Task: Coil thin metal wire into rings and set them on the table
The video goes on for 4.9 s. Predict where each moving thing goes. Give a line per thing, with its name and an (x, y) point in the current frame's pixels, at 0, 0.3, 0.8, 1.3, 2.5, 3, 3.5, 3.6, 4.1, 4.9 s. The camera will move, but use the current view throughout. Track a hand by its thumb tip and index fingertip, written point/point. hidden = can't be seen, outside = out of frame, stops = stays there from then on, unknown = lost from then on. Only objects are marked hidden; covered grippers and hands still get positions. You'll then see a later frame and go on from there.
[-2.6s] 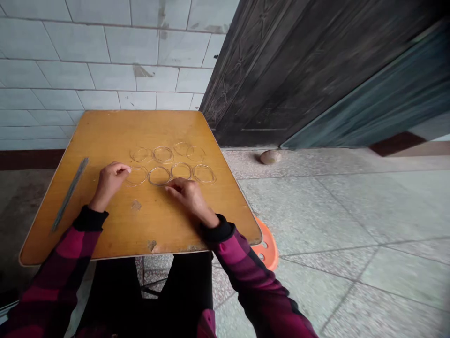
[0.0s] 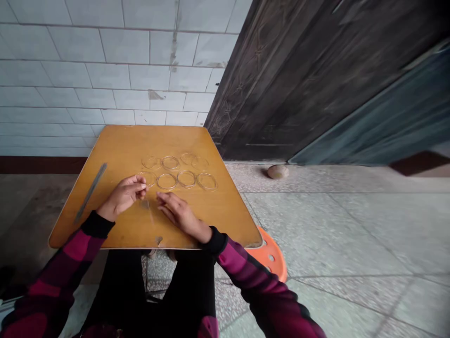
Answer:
thin metal wire: (148, 202) (159, 192) (158, 196) (167, 204) (166, 199) (167, 212) (169, 211) (168, 211) (169, 210) (170, 198)
left hand: (146, 186)/(143, 183) (158, 180)/(157, 181) (143, 172)/(144, 180) (145, 179)/(147, 194) (161, 196)/(154, 210) (163, 208)/(163, 217) (166, 212)/(165, 217) (167, 211)/(166, 216) (167, 213)/(168, 216) (161, 195)/(160, 195)
right hand: (161, 208)/(154, 197) (167, 208)/(155, 203) (189, 202)/(178, 204) (195, 177)/(187, 198) (170, 198)/(176, 210) (167, 210)/(175, 220) (170, 207)/(171, 212) (168, 205)/(171, 211) (169, 212)/(172, 215) (162, 220)/(168, 178)

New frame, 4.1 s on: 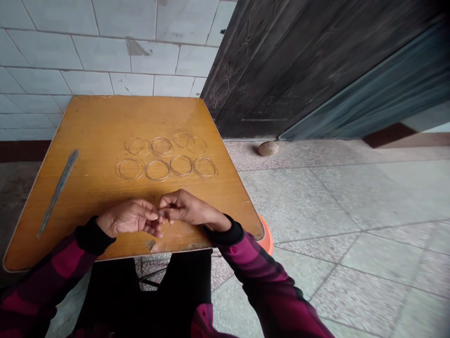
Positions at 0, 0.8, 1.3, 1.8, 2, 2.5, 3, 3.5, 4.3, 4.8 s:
thin metal wire: (159, 212) (159, 197) (164, 200) (165, 200) (164, 201) (164, 199) (165, 200) (164, 203) (162, 203) (161, 194)
left hand: (156, 217)/(158, 220) (146, 195)/(146, 193) (149, 200)/(150, 199) (150, 199)/(151, 198) (150, 199)/(151, 198) (149, 197)/(149, 198) (148, 196)/(148, 196) (149, 198)/(149, 196) (148, 198)/(149, 195) (149, 193)/(150, 193)
right hand: (159, 215)/(163, 218) (151, 225)/(154, 172) (159, 220)/(154, 179) (157, 222)/(159, 176) (155, 224)/(161, 174) (159, 232)/(163, 173) (161, 232)/(164, 169) (173, 227)/(160, 177) (168, 228)/(160, 173) (152, 221)/(157, 171)

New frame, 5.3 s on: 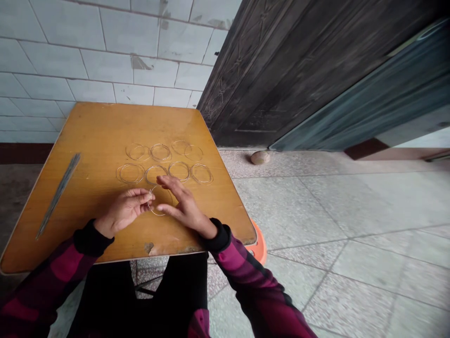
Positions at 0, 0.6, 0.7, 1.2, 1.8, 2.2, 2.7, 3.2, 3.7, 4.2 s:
left hand: (151, 197)/(151, 197) (154, 203)/(153, 206) (151, 198)/(154, 201) (141, 180)/(159, 199) (150, 190)/(160, 200) (153, 204)/(151, 209) (153, 202)/(152, 204) (152, 197)/(150, 196) (152, 197)/(151, 196) (146, 190)/(145, 190)
right hand: (157, 210)/(157, 178) (161, 205)/(158, 205) (161, 203)/(159, 204) (159, 201)/(157, 201) (161, 200)/(157, 201) (161, 202)/(154, 201) (165, 195)/(164, 202) (165, 193)/(162, 195) (162, 194)/(159, 196) (157, 210)/(157, 180)

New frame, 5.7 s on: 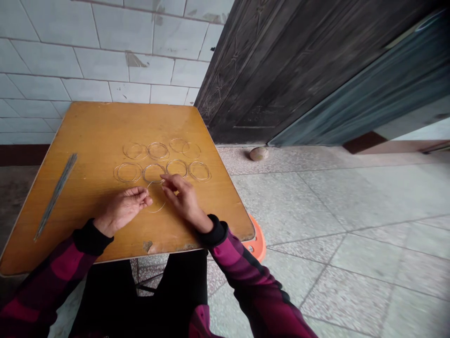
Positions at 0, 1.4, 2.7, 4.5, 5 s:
thin metal wire: (155, 197) (157, 195) (155, 192) (199, 171) (199, 171)
right hand: (164, 187)/(158, 179) (145, 213)/(147, 180) (165, 183)/(164, 181) (209, 164)/(207, 163) (204, 165)/(202, 164)

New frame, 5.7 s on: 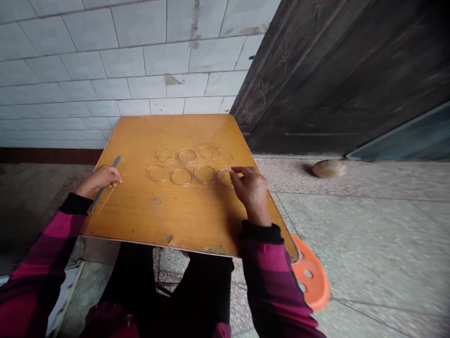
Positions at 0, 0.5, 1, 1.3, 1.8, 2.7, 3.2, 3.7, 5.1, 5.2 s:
thin metal wire: (110, 194) (177, 187) (169, 191) (175, 200) (174, 199) (179, 201) stops
left hand: (120, 180)/(118, 181) (169, 180)/(167, 180) (161, 171)/(162, 173) (162, 177)/(162, 182) (160, 182)/(162, 185) (174, 196)/(175, 207) (175, 202)/(175, 207) (177, 202)/(177, 204) (175, 192)/(173, 200) (175, 192)/(174, 201)
right hand: (232, 171)/(230, 170) (187, 197)/(180, 190) (183, 222)/(175, 212) (215, 195)/(202, 202) (202, 178)/(201, 196) (179, 200)/(186, 210) (180, 200)/(179, 207) (180, 195)/(182, 199) (181, 190)/(182, 196) (181, 190)/(182, 196)

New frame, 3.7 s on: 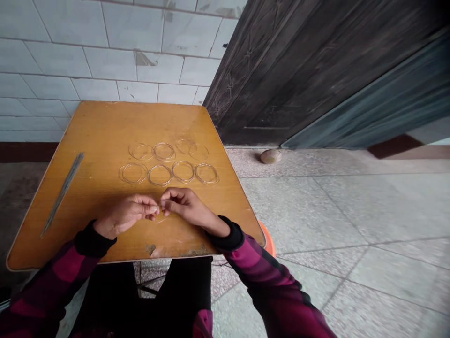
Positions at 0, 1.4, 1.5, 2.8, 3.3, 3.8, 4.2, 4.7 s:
thin metal wire: (160, 209) (161, 214) (161, 214) (162, 198) (162, 198) (164, 198) stops
left hand: (157, 210)/(157, 213) (154, 201)/(153, 210) (154, 200)/(153, 210) (151, 195)/(150, 196) (151, 196)/(150, 195) (145, 188)/(140, 192) (149, 193)/(144, 197) (150, 196)/(150, 195)
right hand: (160, 203)/(162, 206) (162, 197)/(162, 203) (161, 198)/(162, 203) (153, 208)/(159, 176) (154, 208)/(156, 176) (157, 228)/(164, 167) (156, 235)/(161, 171) (157, 232)/(161, 173)

